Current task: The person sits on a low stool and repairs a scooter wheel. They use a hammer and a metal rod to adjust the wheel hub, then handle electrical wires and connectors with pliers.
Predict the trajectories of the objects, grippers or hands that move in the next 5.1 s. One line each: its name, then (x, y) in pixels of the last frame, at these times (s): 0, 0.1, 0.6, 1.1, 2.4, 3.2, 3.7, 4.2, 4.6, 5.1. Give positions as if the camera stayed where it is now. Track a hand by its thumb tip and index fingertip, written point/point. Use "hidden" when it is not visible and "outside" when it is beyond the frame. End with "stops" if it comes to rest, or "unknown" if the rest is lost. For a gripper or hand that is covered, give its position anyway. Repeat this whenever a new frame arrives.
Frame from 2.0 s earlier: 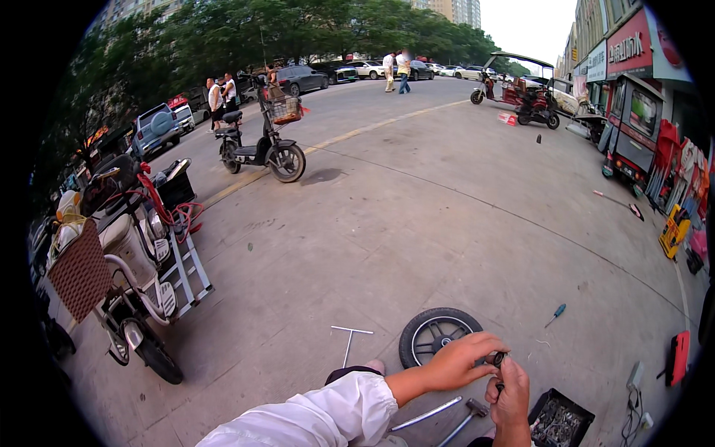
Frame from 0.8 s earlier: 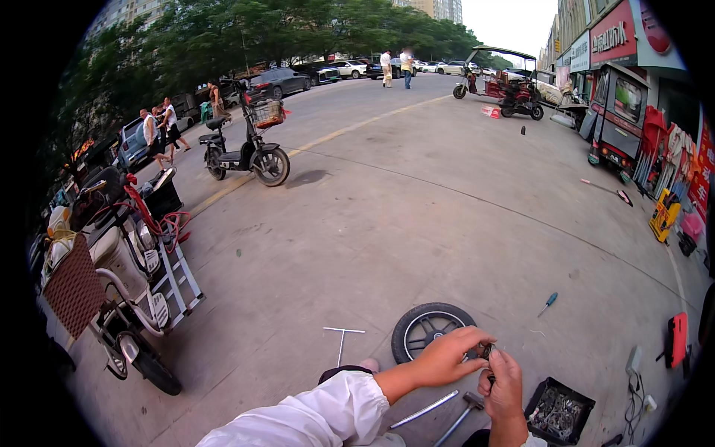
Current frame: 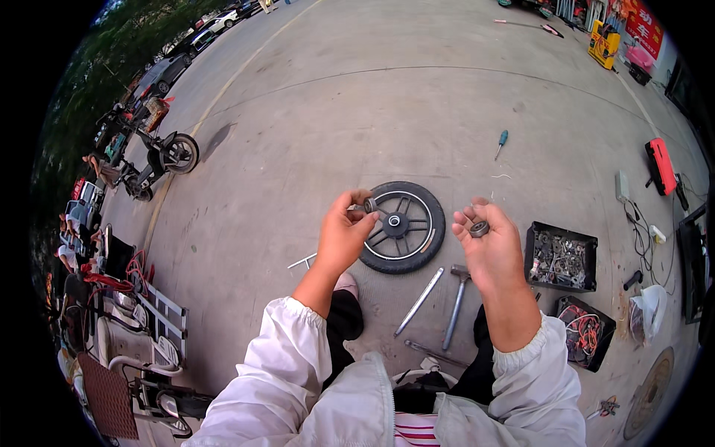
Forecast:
small metal ball bearing: (370, 205) (370, 205) (381, 209) (373, 212) (393, 222) stops
small metal ball bearing: (479, 229) (474, 228) (472, 235) (473, 237) (501, 212) (499, 217) (496, 220) (443, 227) (301, 240) hidden
left hand: (376, 215)/(369, 196) (377, 218)/(371, 198) (388, 220)/(382, 199) (379, 221)/(374, 204) (393, 228)/(391, 220) (393, 227)/(392, 220) (400, 227)/(392, 214) (432, 180)/(467, 212) (283, 213)/(317, 231) (282, 247)/(309, 263)
right hand: (482, 205)/(473, 199) (478, 206)/(469, 198) (473, 213)/(463, 204) (474, 213)/(466, 206) (507, 201)/(494, 206) (502, 209)/(491, 212) (510, 202)/(490, 206) (510, 178)/(476, 181) (472, 210)/(466, 218) (459, 323)/(469, 325)

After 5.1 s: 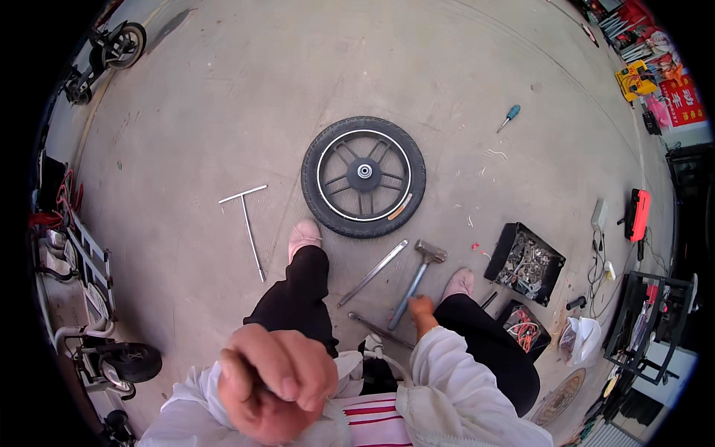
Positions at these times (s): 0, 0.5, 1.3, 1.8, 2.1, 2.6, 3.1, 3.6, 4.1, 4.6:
hammer with metal handle: (416, 283) (425, 280) (359, 200) (352, 185) (351, 191) (337, 152) (312, 154) (319, 182) (307, 186) (295, 167)
left hand: (222, 341)/(287, 383) (199, 277)/(257, 317) (184, 276)/(246, 318) (174, 277)/(230, 316) unknown
right hand: (409, 297)/(417, 299) (415, 288)/(422, 294) (379, 204)/(384, 219) (388, 184)/(388, 206) (385, 194)/(385, 215) (396, 161)/(390, 186) (382, 164)/(380, 189) (382, 187)/(383, 211) (385, 194)/(384, 219) (387, 187)/(385, 212)

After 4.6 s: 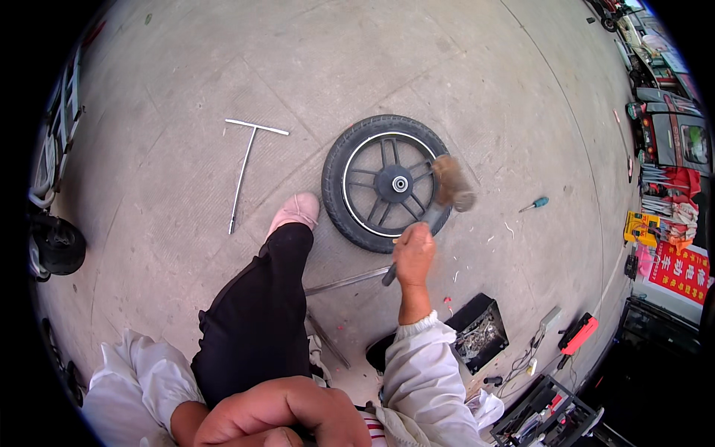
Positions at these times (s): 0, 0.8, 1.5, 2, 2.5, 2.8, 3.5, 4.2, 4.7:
scooter wheel with black tire: (391, 183) (391, 183) (391, 183) (391, 183) (391, 183) (391, 183) (392, 184) (445, 158) (407, 195)
hammer with metal handle: (429, 220) (412, 226) (417, 224) (412, 229) (427, 281) (401, 297) (408, 289) stops
right hand: (420, 222)/(401, 243) (408, 223)/(394, 247) (411, 227)/(395, 247) (402, 226)/(391, 246) (418, 275)/(409, 287) (393, 293)/(397, 299) (380, 249)/(386, 225) (509, 189)/(485, 176) (403, 247)/(385, 244)

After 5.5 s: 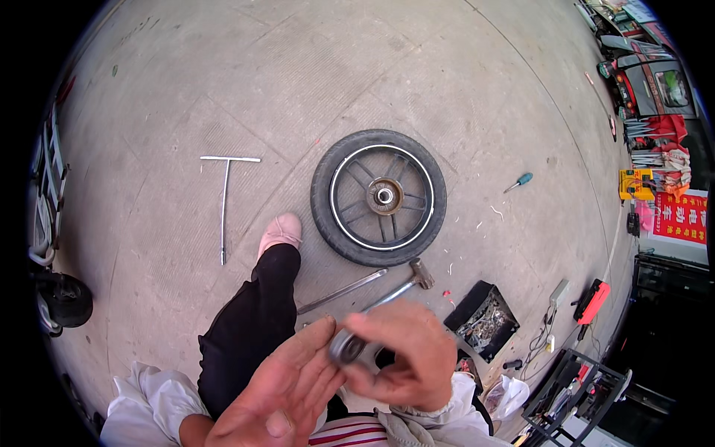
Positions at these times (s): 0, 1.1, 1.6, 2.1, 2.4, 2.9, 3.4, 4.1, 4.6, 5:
small metal ball bearing: (346, 346) (389, 197) stops
hammer with metal handle: (393, 295) (393, 295) (393, 295) (393, 295) (394, 298) (415, 300) (394, 240) (395, 237) (393, 240) (402, 232)
left hand: (261, 344)/(317, 331) (223, 413)/(302, 364) (230, 413)/(305, 372) (230, 418)/(311, 381) (251, 431)/(324, 389) (277, 429)/(345, 391) (267, 432)/(343, 400) (223, 425)/(310, 400) (233, 429)/(319, 403) (246, 435)/(328, 408)
right hand: (352, 341)/(362, 299) (389, 204)/(398, 198) (388, 201)/(393, 194) (404, 222)/(421, 212) (383, 299)/(393, 304) (409, 293)/(403, 301) (391, 244)/(387, 259) (407, 238)/(396, 257) (398, 231)/(392, 252) (402, 230)/(392, 252)

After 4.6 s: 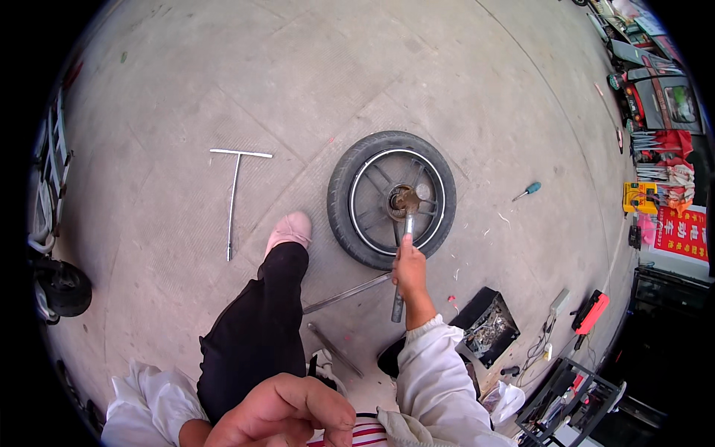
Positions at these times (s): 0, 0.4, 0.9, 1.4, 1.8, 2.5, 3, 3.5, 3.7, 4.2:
hammer with metal handle: (406, 245) (416, 238) (425, 240) (431, 238) (432, 239) (410, 243) (421, 300) (406, 329) (433, 357) (433, 357)
left hand: outside/(346, 415) outside/(355, 419) outside/(357, 420) outside/(366, 419) outside/(368, 418) outside/(366, 416) outside/(346, 429) (326, 402)/(365, 387) (375, 361)/(392, 360) (350, 345)/(373, 354)
right hand: (406, 234)/(399, 255) (411, 234)/(400, 254) (412, 240)/(403, 256) (418, 236)/(408, 254) (428, 234)/(414, 255) (401, 230)/(393, 252) (415, 279)/(405, 291) (347, 320)/(349, 323) (356, 311)/(356, 314) outside

